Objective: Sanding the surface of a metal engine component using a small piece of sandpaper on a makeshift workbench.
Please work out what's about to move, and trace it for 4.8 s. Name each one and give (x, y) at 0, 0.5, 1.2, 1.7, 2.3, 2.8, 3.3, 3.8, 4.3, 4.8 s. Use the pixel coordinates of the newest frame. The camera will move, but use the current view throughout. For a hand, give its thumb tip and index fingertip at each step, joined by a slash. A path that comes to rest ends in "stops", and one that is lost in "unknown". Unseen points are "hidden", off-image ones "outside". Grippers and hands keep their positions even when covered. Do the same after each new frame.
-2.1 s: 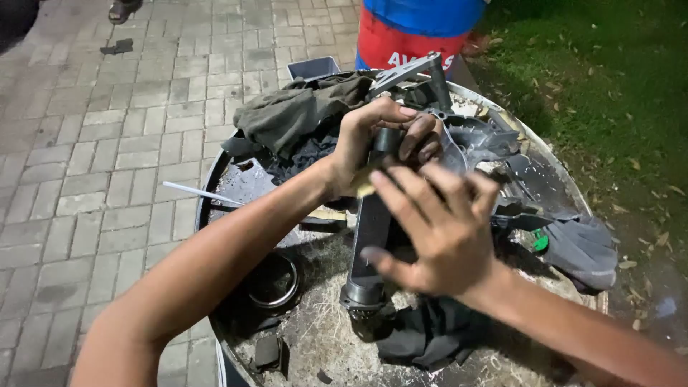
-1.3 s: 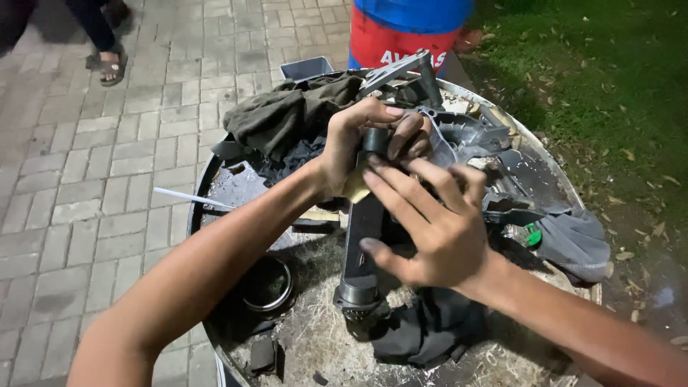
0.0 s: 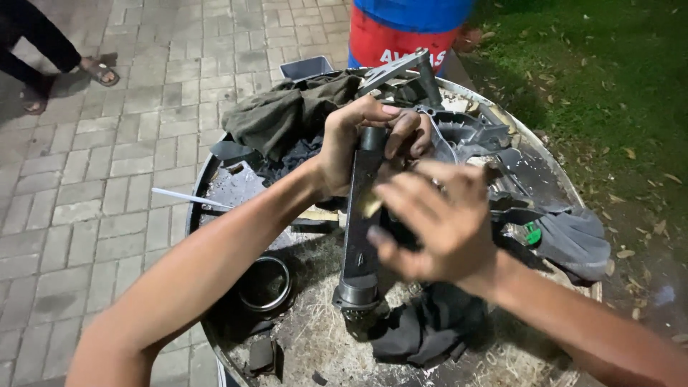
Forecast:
small yellow sandpaper piece: (373, 203) (348, 188) (340, 197) (343, 189) (340, 195) (342, 207) (361, 203) (359, 217) (367, 209) (428, 183)
right hand: (373, 232)/(386, 191) (353, 249)/(366, 174) (353, 264)/(356, 184) (358, 256)/(363, 176) (353, 266)/(354, 188) (352, 268)/(354, 199) (374, 218)/(367, 199) (371, 215)/(367, 207) (391, 209)/(382, 200) (449, 194)/(442, 184)

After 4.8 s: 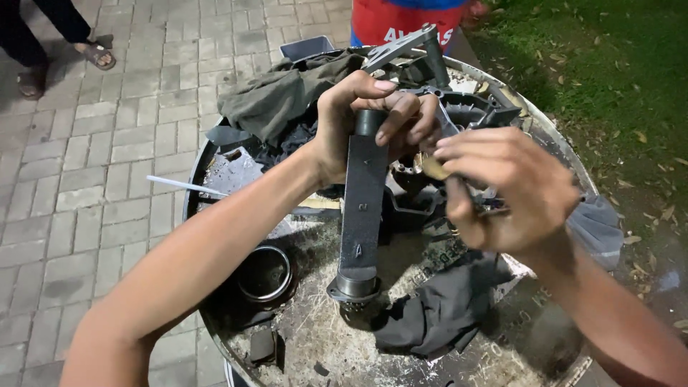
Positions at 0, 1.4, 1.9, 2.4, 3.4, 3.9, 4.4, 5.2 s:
small yellow sandpaper piece: (433, 167) (398, 185) (405, 167) (404, 162) (375, 200) (374, 192) (393, 159) (368, 222)
left hand: (386, 89)/(379, 138) (405, 94)/(394, 113) (398, 87)/(397, 106) (394, 84)/(403, 106) (401, 83)/(395, 125) (398, 79)/(397, 108) (395, 80)/(405, 99) (403, 82)/(399, 127)
right hand: (456, 178)/(449, 168) (394, 195)/(391, 190) (398, 195)/(396, 172) (401, 183)/(394, 169) (373, 216)/(359, 210) (376, 209)/(360, 204) (399, 186)/(380, 170) (397, 222)/(337, 234)

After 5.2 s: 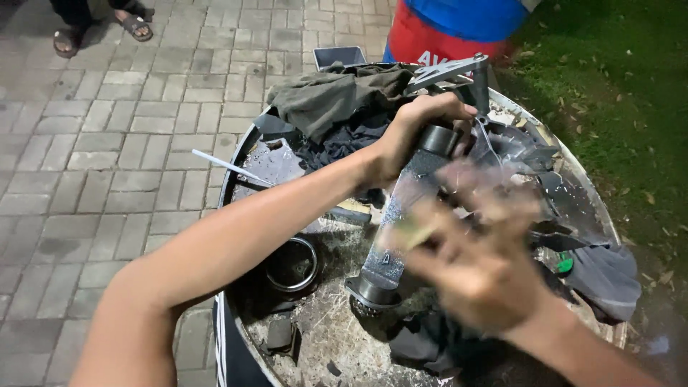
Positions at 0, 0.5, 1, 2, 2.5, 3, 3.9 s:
small yellow sandpaper piece: (412, 231) (427, 209) (399, 262) (408, 205) hidden hidden (419, 185)
left hand: (470, 105)/(456, 146) (468, 106)/(459, 137) (465, 108)/(456, 144) (472, 107)/(455, 151) (469, 99)/(452, 142) (470, 107)/(445, 135) (472, 105)/(454, 148)
right hand: (437, 236)/(383, 237) (434, 219)/(408, 208) (392, 266)/(375, 261) (420, 276)/(389, 221) (434, 278)/(391, 236) (421, 253)/(412, 212) (421, 228)/(418, 193)

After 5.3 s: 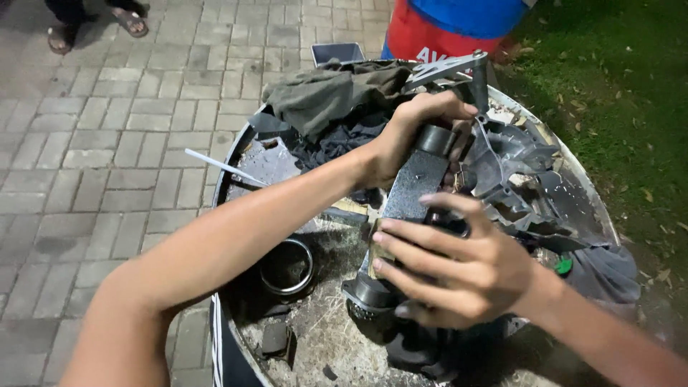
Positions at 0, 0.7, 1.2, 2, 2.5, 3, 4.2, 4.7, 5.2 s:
small yellow sandpaper piece: (381, 255) (407, 206) (386, 240) (418, 187) (403, 204) (382, 238) (388, 234) (419, 201) (427, 172)
left hand: (468, 103)/(456, 144) (461, 106)/(461, 136) (465, 105)/(449, 142) (469, 105)/(449, 134) (471, 96)/(455, 132) (468, 98)/(455, 132) (468, 98)/(451, 129) stops
right hand: (399, 298)/(378, 256) (403, 299)/(387, 250) (403, 310)/(385, 248) (409, 268)/(393, 208) (403, 283)/(385, 231) (405, 310)/(382, 267) (406, 303)/(384, 273) (418, 276)/(402, 234) (409, 226)/(400, 210)

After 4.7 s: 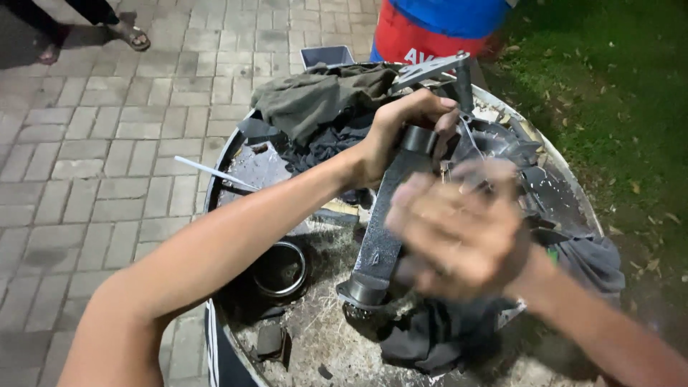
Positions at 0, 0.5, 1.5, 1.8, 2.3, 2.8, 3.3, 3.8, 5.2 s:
small yellow sandpaper piece: (405, 199) (413, 171) (400, 207) (401, 211) (401, 176) (398, 205) (368, 234) (397, 207) (395, 183)
right hand: (406, 271)/(390, 232) (397, 225)/(388, 208) (394, 286)/(382, 237) (403, 284)/(386, 239) (408, 237)/(390, 213) (405, 267)/(385, 245) (392, 285)/(368, 252) (405, 269)/(396, 233) (419, 239)/(391, 221)

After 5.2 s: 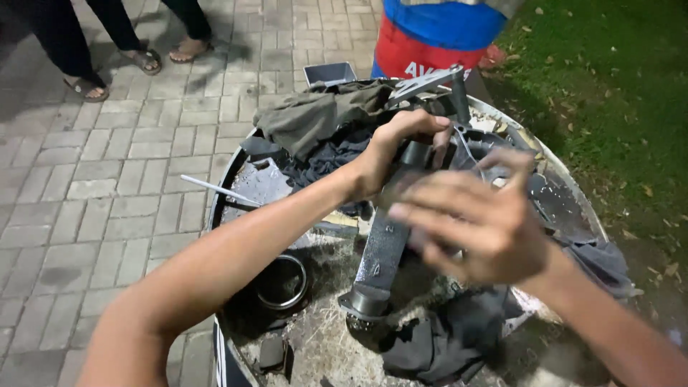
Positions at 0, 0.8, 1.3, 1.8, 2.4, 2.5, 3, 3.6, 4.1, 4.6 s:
small yellow sandpaper piece: (392, 193) (368, 271) (380, 225) (393, 190) (391, 203) (383, 224) (396, 207) (386, 192) (391, 200) hidden
right hand: (417, 248)/(389, 231) (398, 302)/(376, 267) (404, 274)/(391, 235) (411, 245)/(390, 222) (408, 253)/(388, 226) (404, 273)/(386, 245) (403, 268)/(393, 236) (382, 254)/(374, 231) (391, 264)/(379, 244) (395, 281)/(380, 258)

